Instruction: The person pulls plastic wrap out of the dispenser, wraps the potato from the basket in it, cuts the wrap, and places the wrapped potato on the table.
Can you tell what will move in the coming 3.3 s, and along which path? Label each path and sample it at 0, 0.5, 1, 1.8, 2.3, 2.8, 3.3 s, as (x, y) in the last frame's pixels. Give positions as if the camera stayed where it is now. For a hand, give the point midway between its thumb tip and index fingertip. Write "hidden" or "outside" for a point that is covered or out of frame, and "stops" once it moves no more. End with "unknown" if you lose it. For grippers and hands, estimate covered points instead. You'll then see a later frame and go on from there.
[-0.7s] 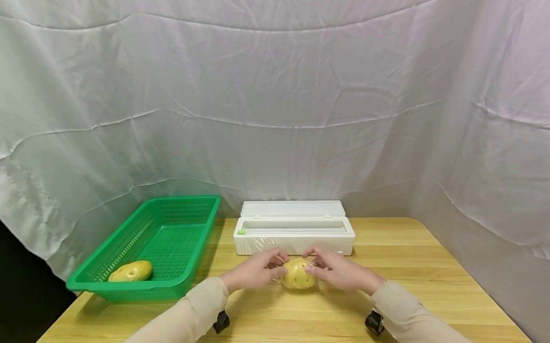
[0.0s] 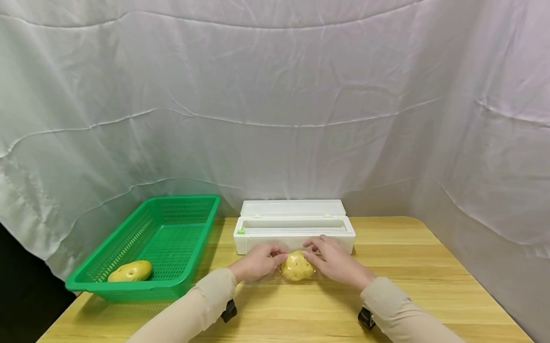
left hand: (290, 258) (286, 252) (290, 260) (279, 256) (246, 233) (245, 230) (242, 237)
right hand: (305, 251) (301, 258) (302, 257) (300, 256) (297, 254) (284, 242) (257, 231)

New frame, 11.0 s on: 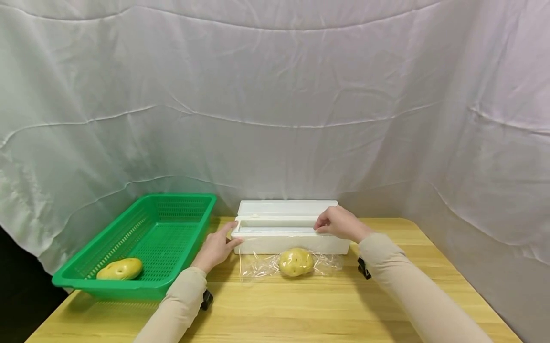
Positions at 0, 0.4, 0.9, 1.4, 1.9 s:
green slide cutter: hidden hidden (321, 230) (333, 231) (339, 231)
right hand: (318, 232) (320, 232) (323, 232) (335, 232) (342, 232)

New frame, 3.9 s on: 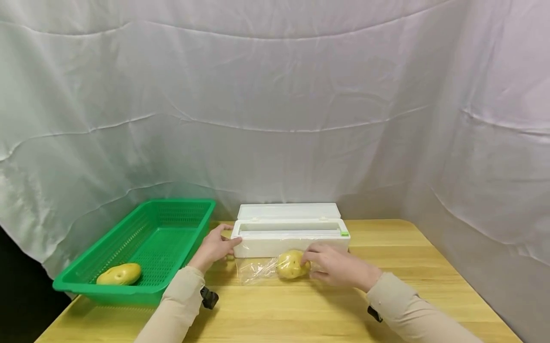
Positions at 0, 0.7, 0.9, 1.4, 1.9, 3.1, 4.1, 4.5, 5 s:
yellow potato: (293, 265) (289, 263) (289, 263) (289, 262) (291, 273) (291, 279) (293, 271) (292, 271) (288, 272)
clear plastic wrap sheet: (289, 265) (285, 265) (285, 263) (288, 262) (291, 273) (291, 279) (293, 271) (292, 271) (288, 272)
left hand: (240, 234) (237, 227) (250, 226) (281, 263) (283, 273) (278, 270) (288, 265) (287, 265) (284, 270)
right hand: (309, 269) (295, 266) (295, 266) (294, 263) (296, 271) (303, 268) (300, 266) (305, 266) (299, 269)

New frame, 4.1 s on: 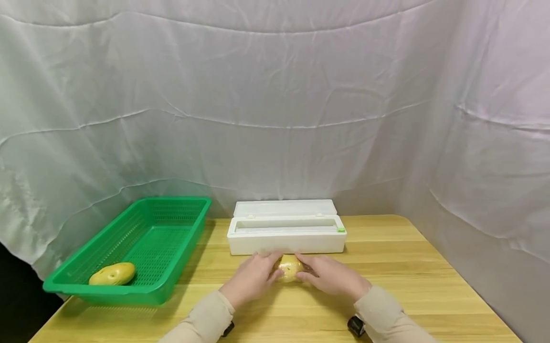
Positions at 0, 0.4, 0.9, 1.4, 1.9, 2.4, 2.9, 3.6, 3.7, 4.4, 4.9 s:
yellow potato: (290, 268) (289, 268) (285, 269) (284, 269) (289, 276) (289, 283) (290, 284) stops
clear plastic wrap sheet: (290, 268) (289, 268) (285, 269) (284, 270) (291, 278) (294, 292) (292, 294) (290, 298) stops
left hand: (286, 262) (284, 262) (282, 267) (275, 271) (277, 274) (279, 271) (282, 274) (283, 280) (284, 281) (288, 339) (286, 335)
right hand: (297, 262) (302, 263) (296, 266) (295, 269) (296, 269) (299, 275) (298, 280) (297, 286) (298, 288) outside (309, 336)

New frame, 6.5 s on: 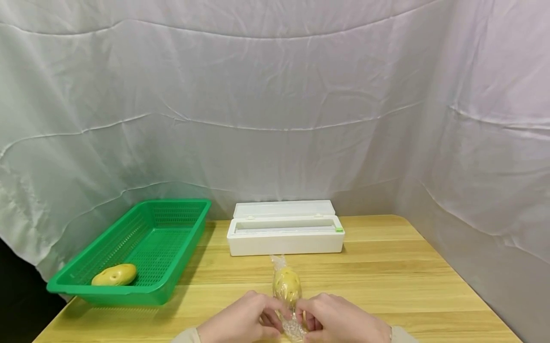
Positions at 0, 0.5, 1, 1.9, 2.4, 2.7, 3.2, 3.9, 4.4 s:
left hand: (288, 329) (284, 330) (282, 320) (285, 301) (283, 289) (281, 286) (283, 281) (284, 288) (272, 278)
right hand: (306, 333) (302, 337) (298, 327) (294, 296) (294, 287) (293, 285) (292, 282) (286, 278) (293, 282)

